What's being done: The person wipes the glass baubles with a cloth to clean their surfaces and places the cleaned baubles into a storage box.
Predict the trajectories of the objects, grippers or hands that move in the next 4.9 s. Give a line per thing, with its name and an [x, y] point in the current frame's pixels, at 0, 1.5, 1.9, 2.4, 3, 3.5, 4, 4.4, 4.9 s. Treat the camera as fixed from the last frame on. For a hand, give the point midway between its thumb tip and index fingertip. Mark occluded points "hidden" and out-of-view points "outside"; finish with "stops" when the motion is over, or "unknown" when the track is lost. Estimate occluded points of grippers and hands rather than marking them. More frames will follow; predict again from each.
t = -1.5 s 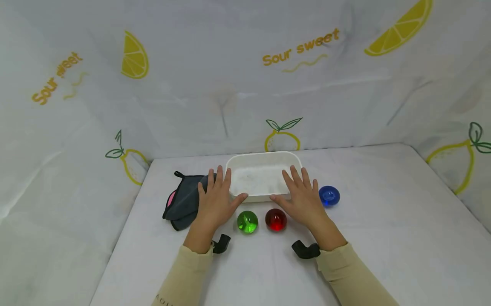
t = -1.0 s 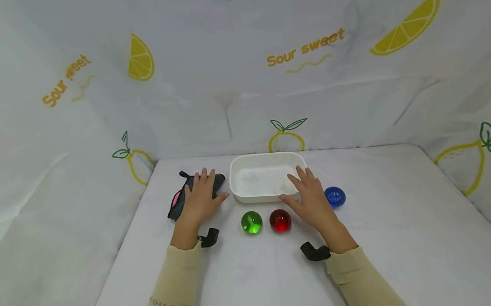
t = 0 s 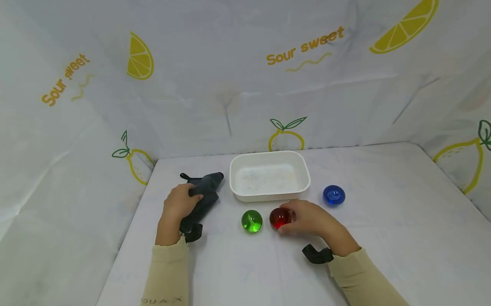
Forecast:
dark gray cloth: [201, 197] [256, 165] [253, 166] [257, 170] stops
red glass ball: [280, 219] [273, 174] [269, 177] stops
left hand: [203, 191] [258, 169] [259, 175] [265, 179] [257, 174] [261, 178] [256, 176] stops
right hand: [286, 222] [273, 174] [272, 179] [283, 173] [273, 178] stops

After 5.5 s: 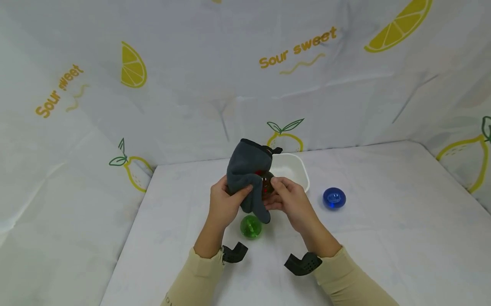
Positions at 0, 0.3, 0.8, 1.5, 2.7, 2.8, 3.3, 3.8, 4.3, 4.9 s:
left hand: [255, 181] [258, 181] [259, 181] [255, 180] [262, 187] [261, 186] [257, 188] [266, 193] [258, 194] [266, 198]

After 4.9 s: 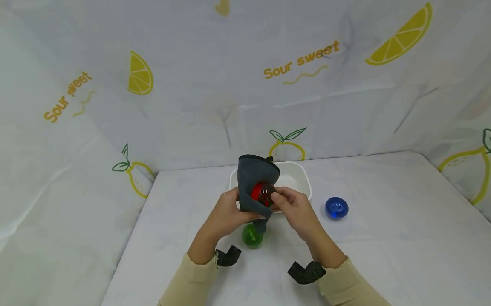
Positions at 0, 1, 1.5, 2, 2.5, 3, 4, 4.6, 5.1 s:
dark gray cloth: [252, 184] [250, 188] [250, 188] [249, 194] [250, 192] [246, 190] [251, 189] stops
left hand: [268, 205] [261, 203] [262, 203] [260, 207] [256, 202] [254, 197] [258, 198] stops
right hand: [275, 194] [277, 193] [274, 194] [277, 201] [274, 210] [271, 195] [272, 206] stops

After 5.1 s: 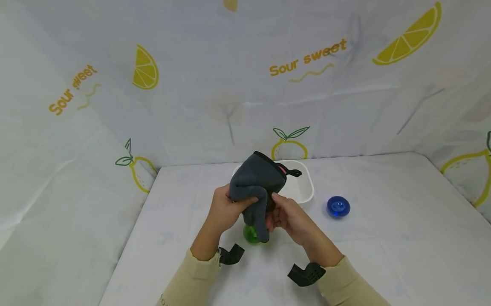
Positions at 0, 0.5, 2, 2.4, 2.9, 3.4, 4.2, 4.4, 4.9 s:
red glass ball: [271, 201] [271, 193] stops
right hand: [275, 206] [274, 195] [278, 200] [274, 203] [274, 197] [276, 199] [286, 188] [286, 190] [282, 189]

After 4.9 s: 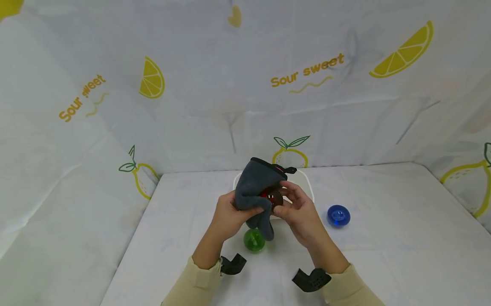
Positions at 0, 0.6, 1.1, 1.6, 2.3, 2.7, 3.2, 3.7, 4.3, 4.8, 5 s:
left hand: [266, 202] [266, 203] [266, 201] [267, 201] [266, 201] [263, 197] [262, 198] [266, 202] [265, 200] [259, 196] [257, 195]

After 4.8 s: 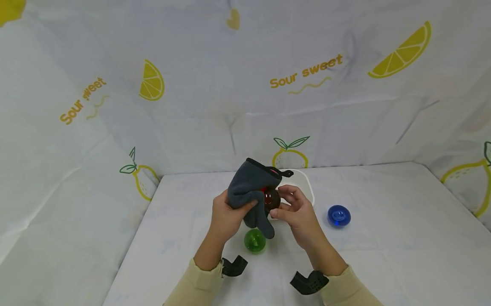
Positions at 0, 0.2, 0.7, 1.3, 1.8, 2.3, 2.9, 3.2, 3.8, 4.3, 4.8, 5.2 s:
left hand: [259, 196] [257, 195] [262, 201] [266, 204] [267, 201] [261, 195] [262, 197] [264, 199] stops
right hand: [281, 201] [283, 199] [284, 197] [287, 198] [284, 198] [279, 197] [282, 195] [285, 192] [281, 195] [286, 195] [286, 191] [279, 193]

